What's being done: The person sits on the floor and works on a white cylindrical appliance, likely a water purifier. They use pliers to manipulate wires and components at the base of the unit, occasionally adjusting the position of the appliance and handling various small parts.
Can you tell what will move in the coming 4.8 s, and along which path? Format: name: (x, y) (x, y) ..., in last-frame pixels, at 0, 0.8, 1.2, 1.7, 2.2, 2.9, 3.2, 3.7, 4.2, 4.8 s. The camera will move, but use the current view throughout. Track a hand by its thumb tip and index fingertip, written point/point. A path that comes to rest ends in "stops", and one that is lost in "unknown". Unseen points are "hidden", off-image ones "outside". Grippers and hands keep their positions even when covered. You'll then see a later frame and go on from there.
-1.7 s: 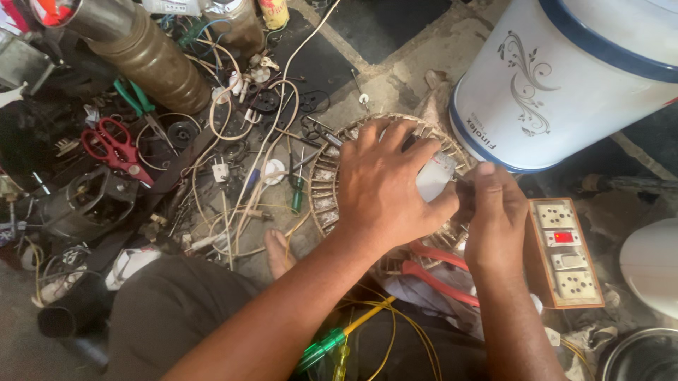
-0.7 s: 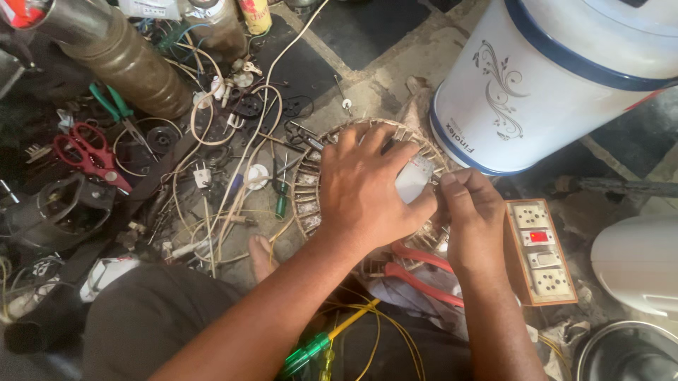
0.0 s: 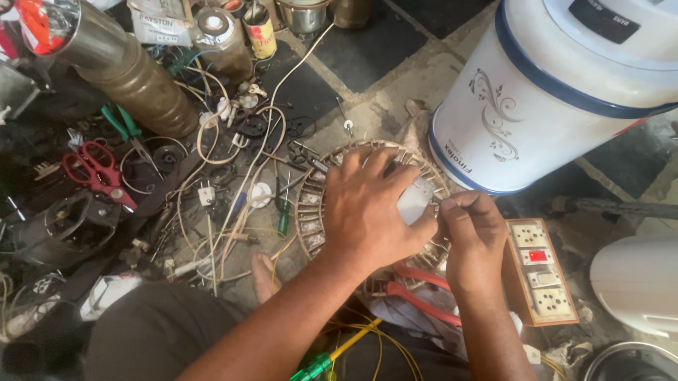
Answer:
left hand: (429, 217)/(414, 168) (435, 213)/(417, 167) (439, 213)/(418, 170) (439, 214)/(418, 170) (436, 214)/(421, 168) (432, 213)/(413, 166) (422, 211)/(407, 169) (426, 212)/(414, 173) (437, 215)/(418, 173) (440, 219)/(425, 176)
right hand: (450, 205)/(449, 209) (453, 197)/(438, 214) (453, 205)/(450, 206) (457, 201)/(438, 216) (454, 207)/(446, 209) (478, 204)/(458, 213) outside (633, 268)/(637, 265) outside (552, 298)/(547, 286)

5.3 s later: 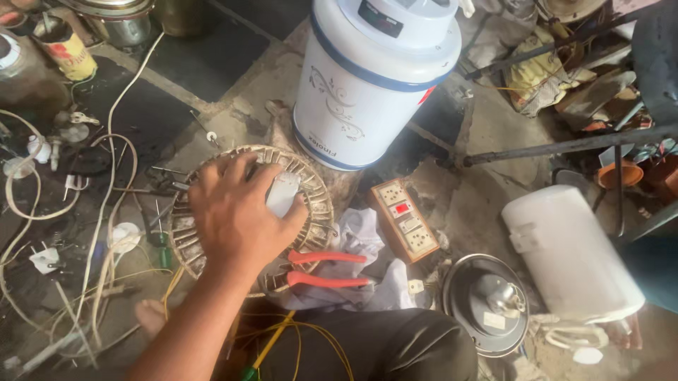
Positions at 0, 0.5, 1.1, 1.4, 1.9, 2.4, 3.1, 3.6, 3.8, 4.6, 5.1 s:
white and black fan motor: (267, 195) (263, 195) (246, 190) (244, 187) (244, 188) (251, 186) (241, 199) (232, 195) stops
thin yellow wire: (297, 332) (297, 332) (297, 332) (297, 332) (297, 332) (297, 332) (297, 332) (166, 328) (185, 303) (124, 301) (132, 299)
left hand: (297, 200)/(274, 169) (291, 200)/(267, 168) (285, 193)/(259, 158) (268, 178)/(261, 156) (264, 180)/(259, 156) (259, 182)/(241, 141) (153, 124)/(162, 143) (79, 256)/(80, 216) (164, 303)/(173, 280) (63, 280)/(65, 263) (78, 280)/(83, 262)
right hand: (616, 350)/(629, 345) (609, 342)/(608, 336) (330, 175)/(322, 172) (293, 183)/(293, 181) (312, 177)/(315, 175) (318, 174)/(316, 176) (301, 171)/(301, 183) (346, 213)/(331, 223) (245, 299)/(235, 283) (183, 230)/(169, 226) (166, 234)/(165, 220)

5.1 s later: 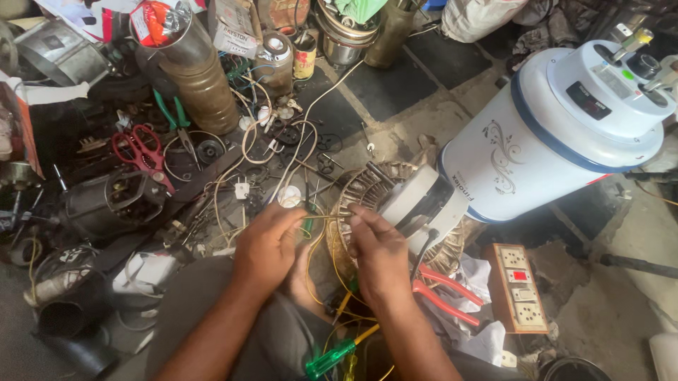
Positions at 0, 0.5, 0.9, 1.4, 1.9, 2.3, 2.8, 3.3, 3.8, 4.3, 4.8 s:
white and black fan motor: (426, 208) (426, 208) (426, 208) (426, 208) (426, 208) (426, 208) (426, 208) (426, 208) (422, 210) (438, 220) (443, 224)
thin yellow wire: (326, 252) (323, 252) (329, 253) (325, 257) (323, 258) (324, 258) (328, 263) (382, 324) stops
left hand: (295, 224)/(302, 213) (297, 222)/(303, 215) (305, 225)/(308, 215) (304, 228)/(311, 217) (303, 230)/(312, 222) (304, 231)/(311, 222) (309, 235)/(317, 226) (307, 169)/(306, 169) (409, 156)/(405, 149) (432, 184)/(424, 169) (418, 191)/(412, 172)
right hand: (355, 217)/(351, 207) (420, 243)/(422, 227) (377, 230)/(370, 226) (359, 236)/(363, 224) (359, 242)/(361, 232) (353, 237)/(363, 240) (362, 230)/(363, 206) (473, 236)/(476, 224) (446, 219)/(447, 213) (453, 206)/(451, 207) (462, 212)/(455, 209)

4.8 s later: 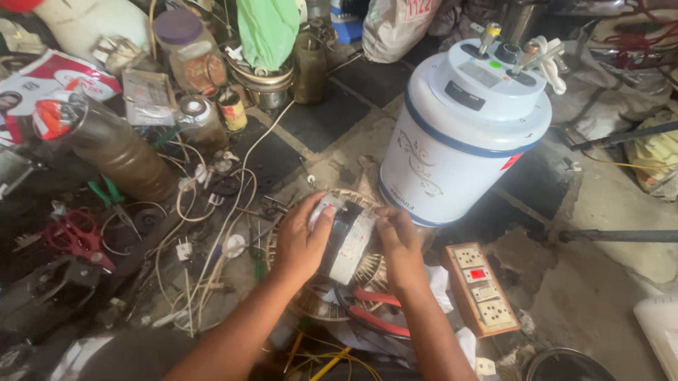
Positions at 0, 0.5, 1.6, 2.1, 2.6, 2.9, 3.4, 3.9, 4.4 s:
white and black fan motor: (342, 238) (333, 236) (340, 226) (338, 224) (329, 227) (336, 226) stops
left hand: (328, 209)/(324, 192) (324, 207)/(322, 187) (366, 248)/(312, 189) stops

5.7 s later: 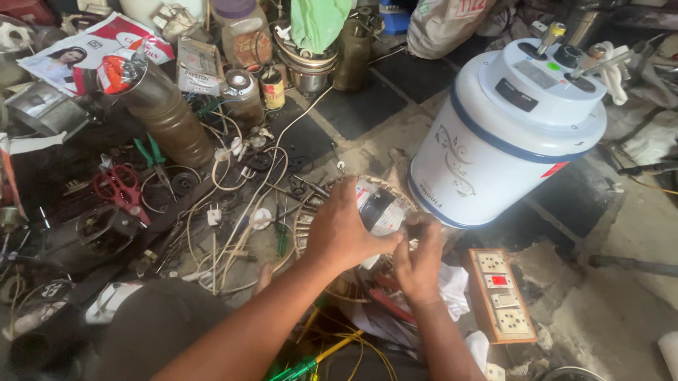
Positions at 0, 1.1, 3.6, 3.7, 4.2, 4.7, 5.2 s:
white and black fan motor: (374, 214) (372, 211) hidden hidden hidden (346, 212) (368, 212)
right hand: (402, 236)/(413, 218) (410, 216)/(411, 214) outside outside outside outside (440, 207)/(435, 212)

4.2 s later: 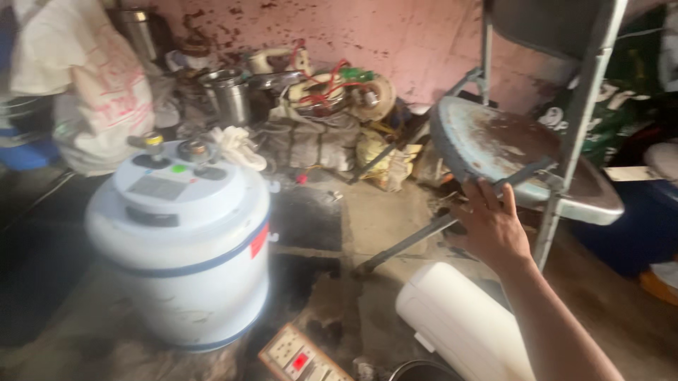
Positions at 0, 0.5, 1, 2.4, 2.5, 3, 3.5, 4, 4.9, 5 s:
metal folding chair: (519, 153) (489, 140) hidden hidden hidden hidden hidden hidden hidden hidden
right hand: (454, 229)/(456, 192) (439, 205)/(436, 190) (149, 378)/(161, 375) outside outside outside outside outside outside outside

